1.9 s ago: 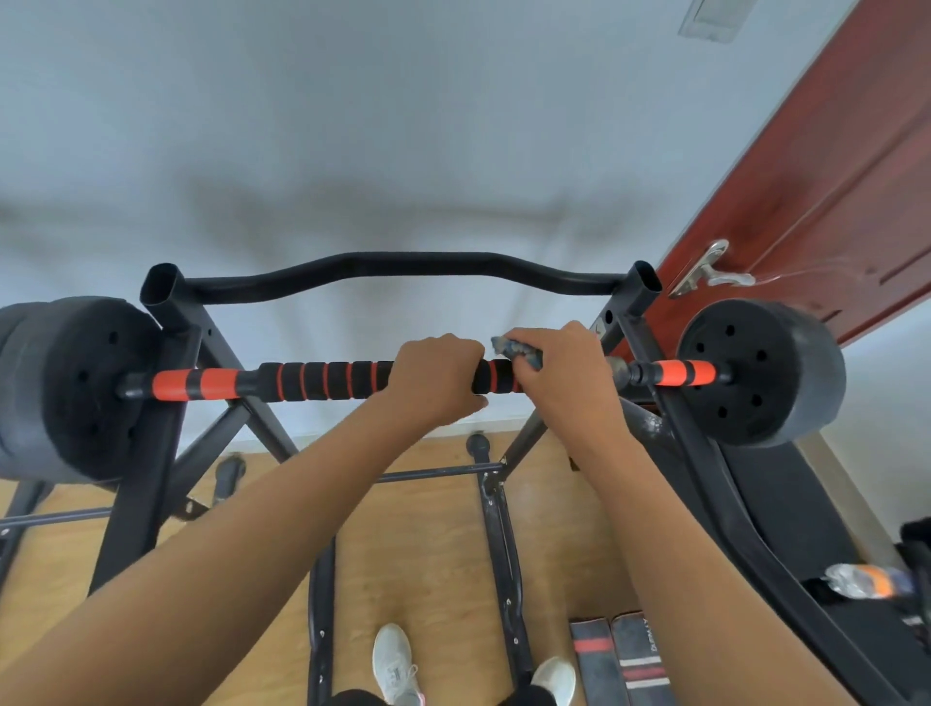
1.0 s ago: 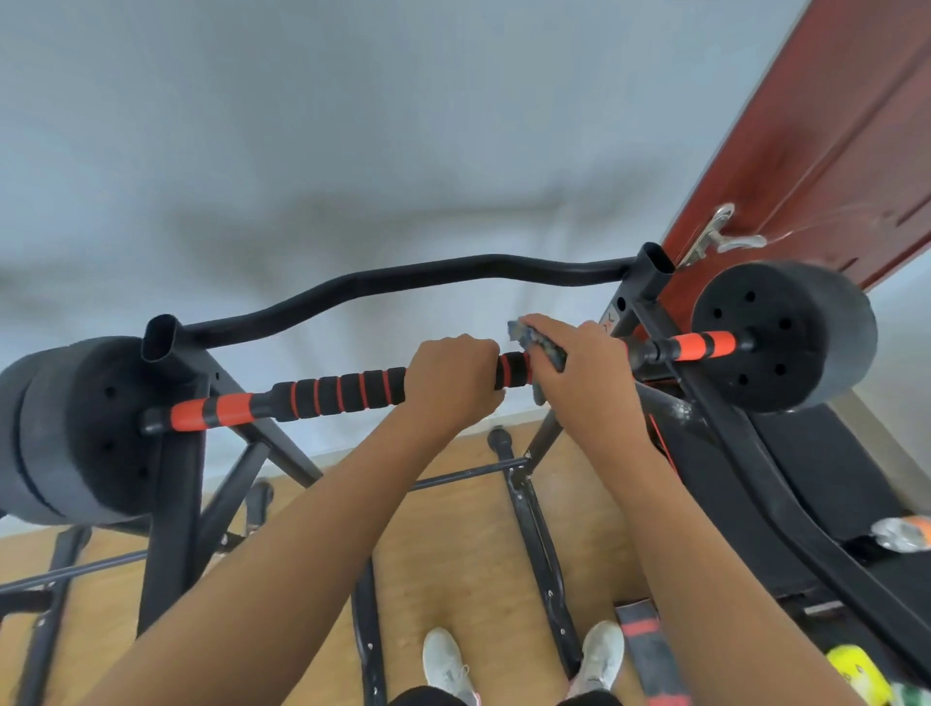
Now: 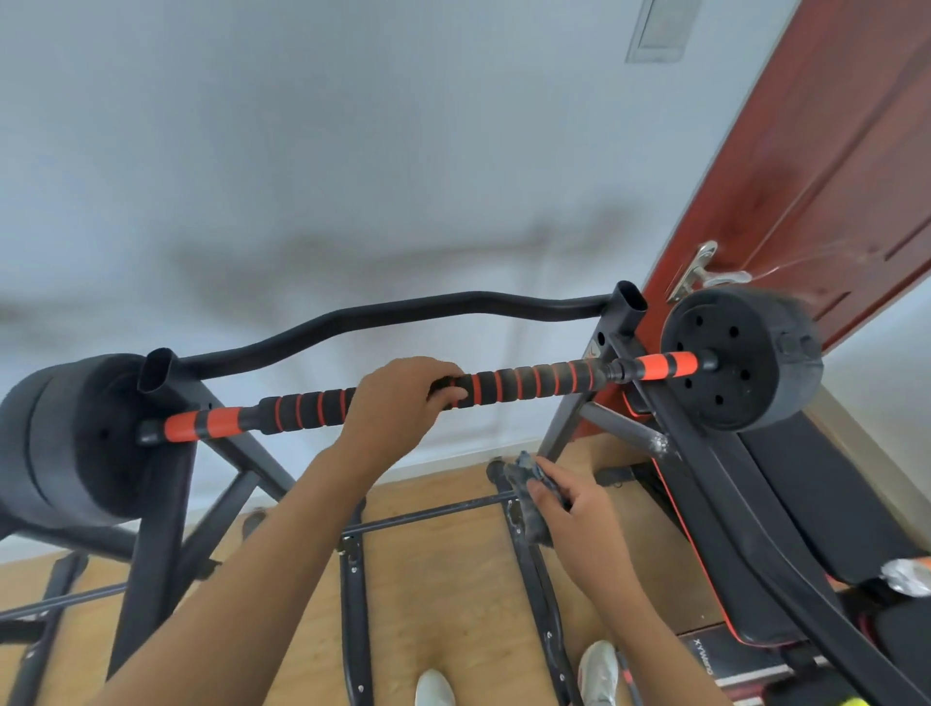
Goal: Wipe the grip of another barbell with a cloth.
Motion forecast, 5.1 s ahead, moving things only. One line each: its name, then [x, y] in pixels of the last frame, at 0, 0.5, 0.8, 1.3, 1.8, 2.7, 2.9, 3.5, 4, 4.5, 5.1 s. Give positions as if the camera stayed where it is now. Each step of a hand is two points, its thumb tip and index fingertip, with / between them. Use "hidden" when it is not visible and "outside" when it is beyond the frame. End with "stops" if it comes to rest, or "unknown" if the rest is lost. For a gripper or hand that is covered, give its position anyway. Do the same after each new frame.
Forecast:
blue-gray striped cloth: [532, 495] [497, 490] [481, 502] [473, 509] [475, 503] [463, 532] [463, 533] [468, 566] [483, 578] [482, 570] [471, 556]
left hand: [460, 382]/[458, 380] [464, 477]/[478, 491] [468, 496]/[458, 491] [422, 488]/[420, 490] [446, 508]/[448, 493] [470, 567]/[440, 514] [455, 564]/[443, 528] [405, 576]/[428, 537] [441, 547]/[435, 549] [450, 574]/[444, 546] [435, 510]/[420, 532]
right hand: [535, 480]/[524, 455] [513, 466]/[504, 459] [497, 472]/[498, 470] [500, 482]/[509, 491] [504, 506]/[521, 498] [497, 516]/[478, 510] [494, 528]/[478, 512] [508, 554]/[489, 531] [533, 561]/[510, 539] [549, 544]/[528, 535] [548, 508]/[545, 522]

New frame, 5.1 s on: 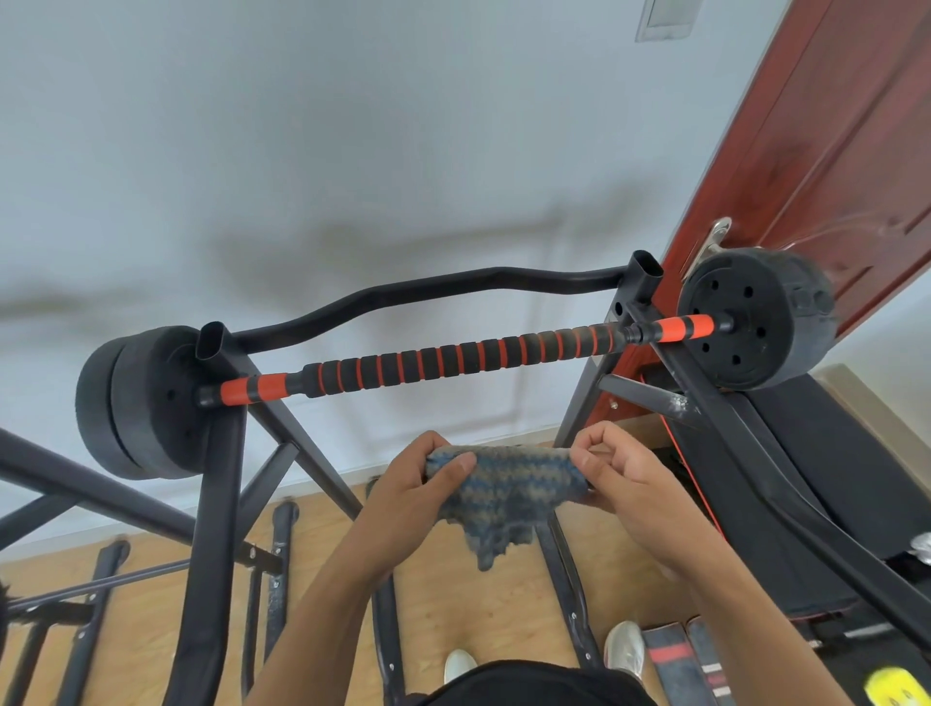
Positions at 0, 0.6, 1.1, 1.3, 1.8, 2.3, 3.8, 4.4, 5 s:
blue-gray striped cloth: [506, 492] [518, 485] [529, 485] [536, 494] [553, 456] [549, 427] [562, 285] [551, 353] [534, 344]
barbell with black and orange grip: [465, 358] [465, 358] [465, 358] [465, 358] [465, 358] [465, 358] [469, 365] [468, 379] [468, 377]
left hand: [472, 449]/[457, 474] [454, 473]/[480, 487] [483, 504]/[494, 490] [478, 473]/[489, 482] [533, 443]/[520, 446] [528, 423]/[523, 415] [545, 348]/[539, 330] [501, 355]/[502, 356] [509, 351]/[503, 351]
right hand: [576, 447]/[573, 461] [581, 472]/[564, 475] [580, 526]/[570, 482] [581, 497]/[581, 483] [572, 456]/[583, 446] [599, 389]/[587, 375] [549, 286]/[546, 284] [567, 361]/[541, 346] [566, 350]/[529, 335]

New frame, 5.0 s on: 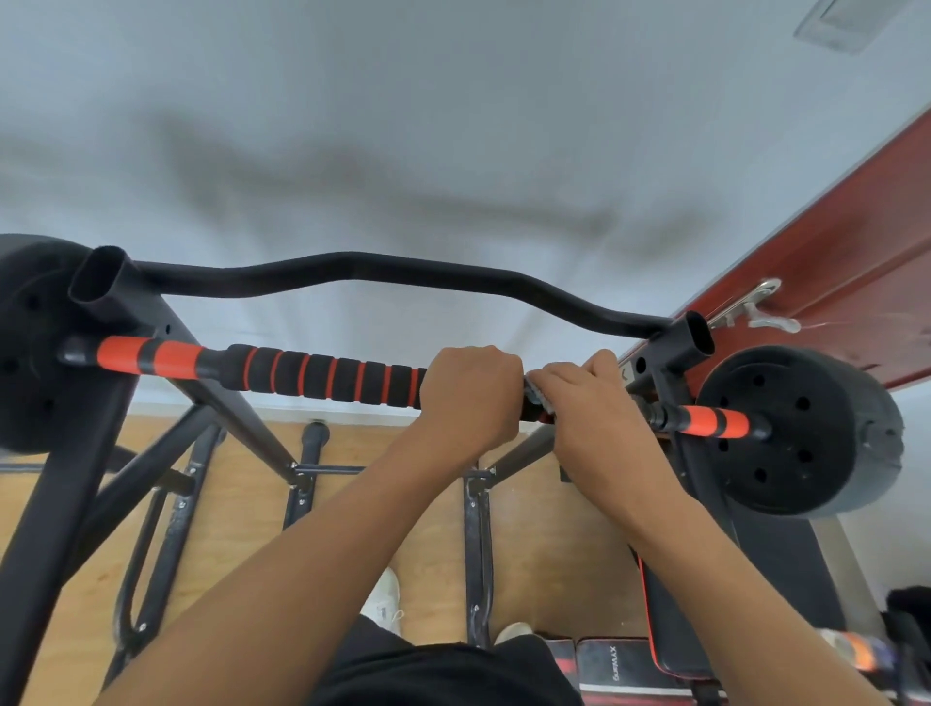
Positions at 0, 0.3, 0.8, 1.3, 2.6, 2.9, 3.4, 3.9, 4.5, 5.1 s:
blue-gray striped cloth: [537, 397] [577, 387] [531, 392] [533, 377] [580, 338] [554, 380] [575, 344] [557, 395] [560, 386] [552, 367]
barbell with black and orange grip: [444, 390] [453, 383] [443, 385] [440, 378] [444, 370] [440, 371] [445, 367] [440, 369] stops
left hand: [504, 391]/[497, 391] [509, 392]/[500, 376] [496, 424]/[481, 413] [501, 367]/[496, 372] [513, 382]/[506, 372] [503, 379]/[495, 373] [525, 381]/[517, 367] [540, 418]/[511, 403] [528, 412]/[509, 401] [525, 379]/[515, 374]
right hand: [574, 419]/[535, 384] [591, 402]/[555, 367] [560, 414]/[529, 384] [558, 385]/[531, 379] [595, 342]/[563, 329] [579, 383]/[557, 363] [583, 348]/[560, 341] [578, 425]/[555, 365] [581, 418]/[555, 359] [566, 398]/[549, 361]

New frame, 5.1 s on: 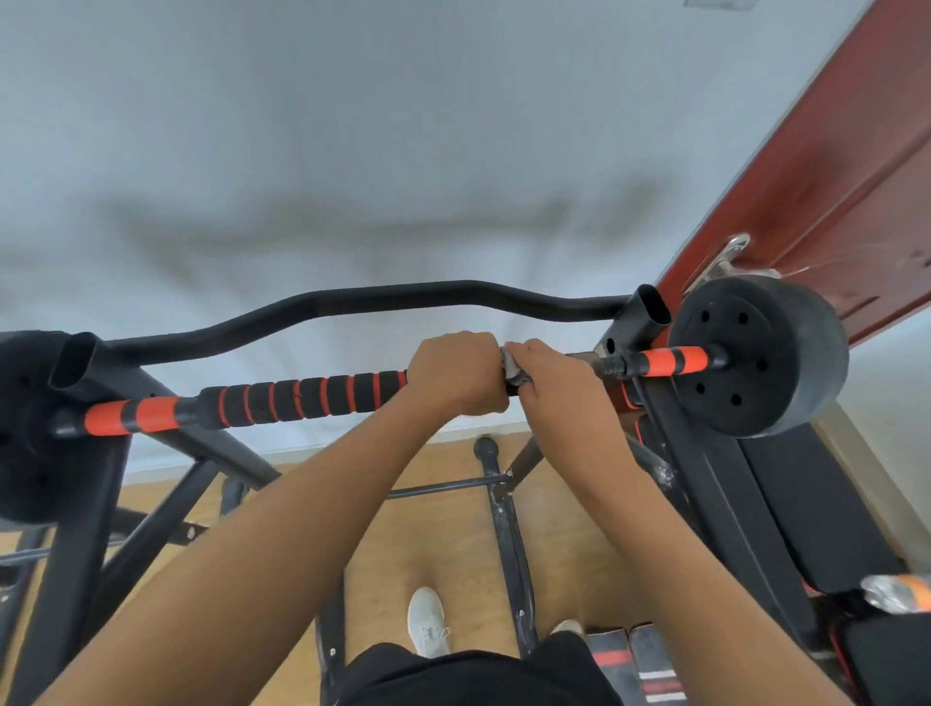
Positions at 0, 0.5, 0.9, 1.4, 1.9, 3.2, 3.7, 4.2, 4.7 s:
blue-gray striped cloth: [514, 365] [556, 345] [531, 381] [518, 366] [541, 372] [537, 376] [596, 376] [542, 355] [543, 341]
left hand: [494, 381]/[482, 379] [495, 384]/[483, 371] [496, 386]/[486, 377] [486, 371]/[481, 368] [510, 400]/[488, 374] [509, 406]/[489, 392] [522, 395]/[506, 360] [511, 376]/[498, 369] [514, 371]/[500, 366]
right hand: [532, 392]/[510, 360] [570, 349]/[544, 330] [562, 408]/[526, 364] [542, 365]/[523, 360] [578, 389]/[532, 352] [574, 411]/[532, 360] [619, 398]/[596, 356] [565, 374]/[537, 336] [548, 349]/[530, 329]

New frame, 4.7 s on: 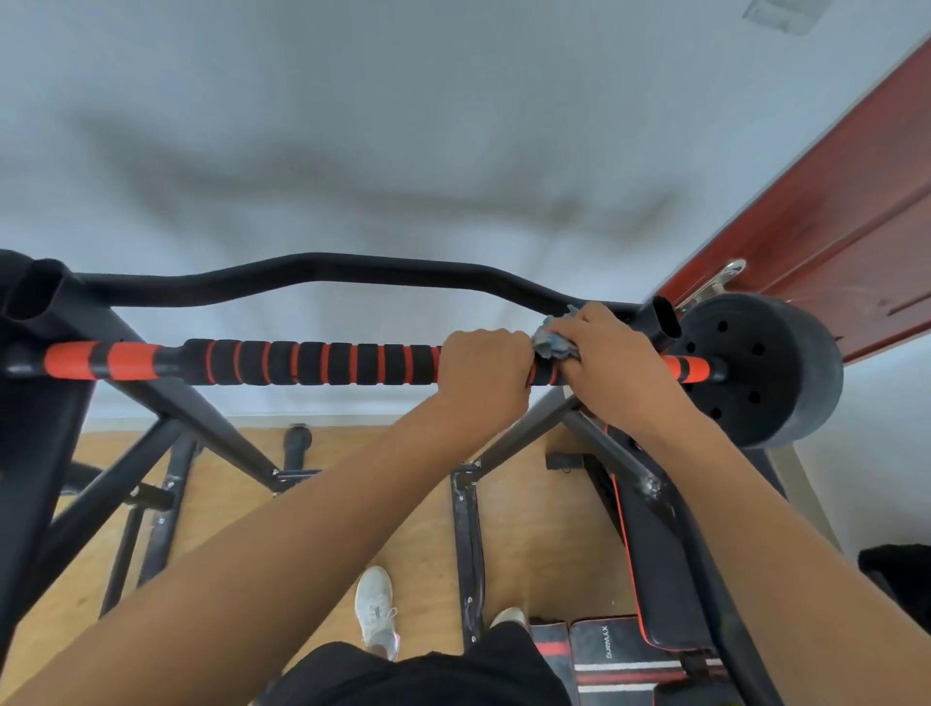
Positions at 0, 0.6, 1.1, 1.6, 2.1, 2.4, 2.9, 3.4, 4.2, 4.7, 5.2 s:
blue-gray striped cloth: [556, 339] [560, 358] [552, 365] [619, 381] [566, 355] [578, 368] [566, 358] [571, 359] [577, 376] [647, 352] [591, 345]
left hand: [521, 365]/[508, 358] [534, 398]/[506, 387] [530, 404]/[502, 386] [539, 390]/[515, 353] [534, 368]/[516, 355] [556, 405]/[522, 394] [533, 372]/[512, 362] [533, 374]/[529, 354] [536, 370]/[525, 360] [555, 382]/[538, 351] [568, 407]/[532, 392]
right hand: [561, 348]/[543, 324] [570, 368]/[555, 323] [563, 388]/[555, 344] [620, 391]/[614, 342] [601, 373]/[574, 338] [598, 402]/[578, 343] [587, 375]/[575, 349] [577, 361]/[572, 343] [581, 390]/[571, 343] [651, 356]/[644, 314] [605, 399]/[580, 343]

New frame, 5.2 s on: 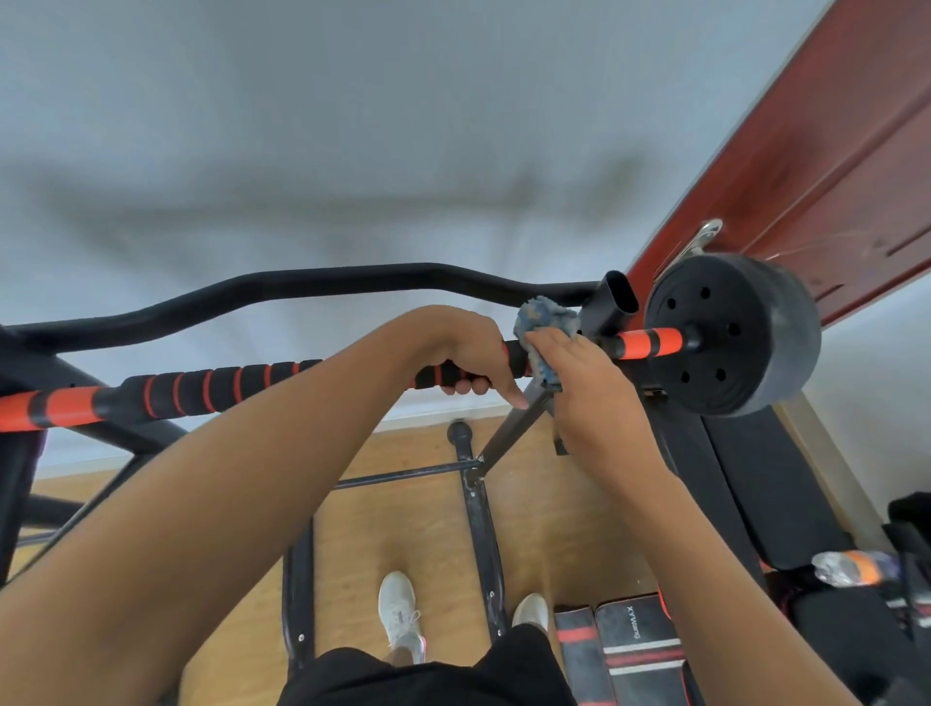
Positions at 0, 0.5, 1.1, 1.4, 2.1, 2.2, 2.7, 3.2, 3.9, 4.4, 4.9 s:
blue-gray striped cloth: [543, 332] [538, 343] [554, 307] [552, 347] [532, 340] [537, 340] [541, 346] [540, 369] [548, 387] [567, 412] [562, 393]
barbell with black and orange grip: [370, 374] [378, 377] [378, 377] [373, 378] [376, 378] [374, 380] [368, 378] [377, 398] [385, 414] [375, 437] [384, 456]
left hand: [526, 398]/[492, 387] [499, 366]/[491, 354] [525, 366]/[510, 353] [526, 395]/[503, 384] [526, 386]/[507, 384] [528, 400]/[510, 391] [538, 384]/[500, 381] [528, 397]/[505, 341] [494, 394]/[481, 398] [526, 445]/[496, 444] [499, 424]/[504, 438]
right hand: [563, 385]/[531, 331] [556, 372]/[518, 331] [568, 359]/[532, 306] [564, 407]/[542, 342] [546, 387]/[519, 341] [558, 389]/[525, 342] [562, 388]/[530, 336] [562, 392]/[533, 352] [569, 392]/[540, 386] [730, 425]/[752, 370] [587, 401]/[573, 409]

